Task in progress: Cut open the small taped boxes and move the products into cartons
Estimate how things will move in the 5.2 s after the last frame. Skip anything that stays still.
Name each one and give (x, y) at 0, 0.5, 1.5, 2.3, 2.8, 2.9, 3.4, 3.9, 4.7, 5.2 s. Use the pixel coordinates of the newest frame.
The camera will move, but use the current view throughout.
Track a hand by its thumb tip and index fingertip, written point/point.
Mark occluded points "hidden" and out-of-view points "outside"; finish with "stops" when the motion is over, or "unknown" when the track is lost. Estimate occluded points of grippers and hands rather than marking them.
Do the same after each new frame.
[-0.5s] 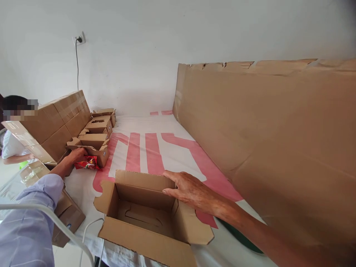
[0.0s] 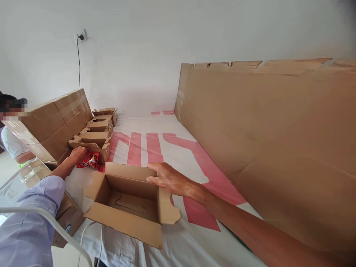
open empty cardboard box: (131, 199) (89, 175) (76, 169) (71, 175) stops
small taped cardboard box: (68, 219) (68, 219) (68, 219) (58, 217) (94, 227) (100, 229) (117, 221) (118, 223) (123, 229) (124, 228)
green utility knife: (234, 236) (234, 236) (234, 236) (234, 236) (234, 236) (234, 236) (234, 236) (219, 215) (122, 228) (110, 224)
left hand: (89, 156)/(87, 158) (81, 150)/(82, 152) (79, 191)/(85, 167) (48, 207)/(36, 202) (73, 203)/(72, 190) (75, 205)/(75, 194) (84, 222)/(86, 220) (87, 218)/(90, 209) (91, 230)/(99, 212) (93, 228)/(99, 212)
right hand: (150, 179)/(157, 174) (106, 161)/(105, 160) (122, 189)/(121, 187) (95, 250)/(97, 217) (118, 242)/(123, 209) (126, 230)/(127, 206) (149, 196)/(143, 190) (222, 219)/(222, 219) (130, 218)/(129, 217) (120, 212)/(122, 216)

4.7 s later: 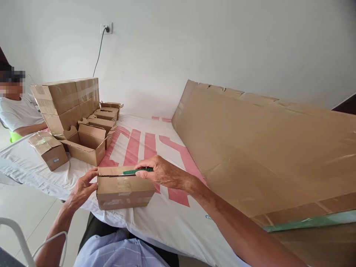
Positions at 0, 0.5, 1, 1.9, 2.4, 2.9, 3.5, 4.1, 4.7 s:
small taped cardboard box: (125, 188) (125, 189) (125, 188) (127, 187) (127, 186) (128, 181) (127, 179) (124, 177) (128, 178)
green utility knife: (139, 171) (131, 167) (125, 168) (188, 190) (199, 198) stops
left hand: (103, 181)/(106, 175) (103, 183)/(106, 175) (102, 181)/(106, 175) (104, 180)/(108, 172) (106, 181)/(111, 174) (107, 184)/(108, 164) (114, 186)/(109, 158) (95, 175)/(100, 164) (114, 189)/(106, 168)
right hand: (138, 174)/(134, 177) (130, 170)/(129, 176) (121, 167)/(134, 174) (188, 190)/(185, 189) (142, 185)/(144, 172) (145, 184)/(151, 167) (138, 200)/(136, 192) (144, 175)/(144, 171) (152, 169)/(146, 169)

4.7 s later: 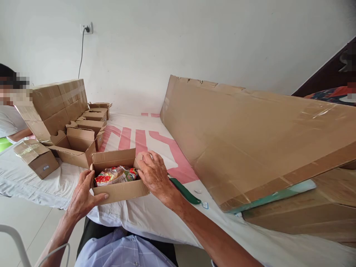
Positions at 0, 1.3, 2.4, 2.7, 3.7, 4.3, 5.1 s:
red and clear rice cracker bag: (116, 176) (118, 170) (112, 134) (114, 135) (116, 133) (121, 127) (128, 116)
left hand: (106, 192)/(97, 171) (94, 162)/(113, 165) (105, 152)/(104, 136) (106, 152)/(105, 135) (111, 150)/(108, 136) (114, 146)/(113, 127) (100, 140)/(96, 125)
right hand: (141, 167)/(136, 167) (135, 122)/(130, 130) (123, 138)/(121, 140) (124, 138)/(123, 141) (129, 137)/(123, 138) (131, 139)/(128, 136) (137, 130)/(134, 127)

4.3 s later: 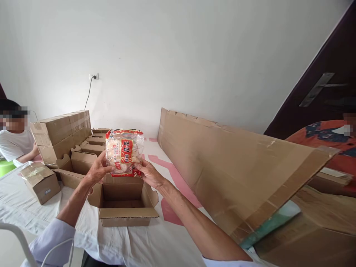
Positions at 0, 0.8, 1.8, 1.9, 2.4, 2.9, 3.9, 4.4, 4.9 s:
open empty cardboard box: (75, 169) (75, 169) (83, 165) (87, 163) (96, 154) (95, 153) stops
small taped cardboard box: (125, 203) (125, 203) (125, 203) (125, 203) (125, 203) (125, 203) (125, 203) (125, 203) (98, 189)
red and clear rice cracker bag: (124, 153) (130, 144) (151, 144) (152, 143) (149, 145) (115, 160) (94, 168) (93, 167) (102, 167)
left hand: (118, 169)/(117, 152) (106, 163)/(102, 149) (91, 178)/(80, 173) (93, 175)/(84, 170) (102, 161)/(92, 159) unknown
right hand: (133, 163)/(130, 160) (137, 155)/(135, 152) (153, 154)/(153, 152) (154, 154)/(154, 153) (152, 154)/(152, 152) (125, 164)/(122, 163) (113, 171)/(111, 167) (134, 182)/(130, 178) (112, 175)/(116, 176)

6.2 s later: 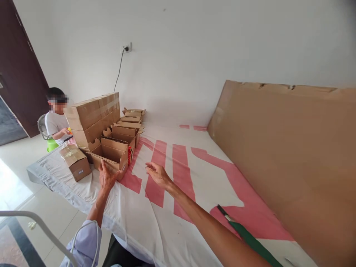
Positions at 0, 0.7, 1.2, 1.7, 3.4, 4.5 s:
small taped cardboard box: (76, 162) (77, 164) (77, 166) (92, 181) (148, 199) hidden
left hand: (119, 170)/(101, 159) (83, 164)/(77, 154) (78, 165)/(79, 162) (98, 188)/(99, 181) (126, 187)/(123, 188) unknown
right hand: (146, 167)/(142, 164) (158, 190)/(150, 194) unknown

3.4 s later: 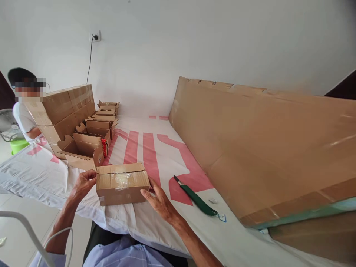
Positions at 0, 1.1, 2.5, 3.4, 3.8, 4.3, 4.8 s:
green utility knife: (196, 198) (196, 198) (189, 189) (145, 169) (138, 168) (136, 164) (134, 167)
right hand: (141, 187)/(138, 174) (139, 174)/(132, 178) (194, 195)/(195, 196) (143, 170)/(140, 176) (136, 169)/(134, 174) stops

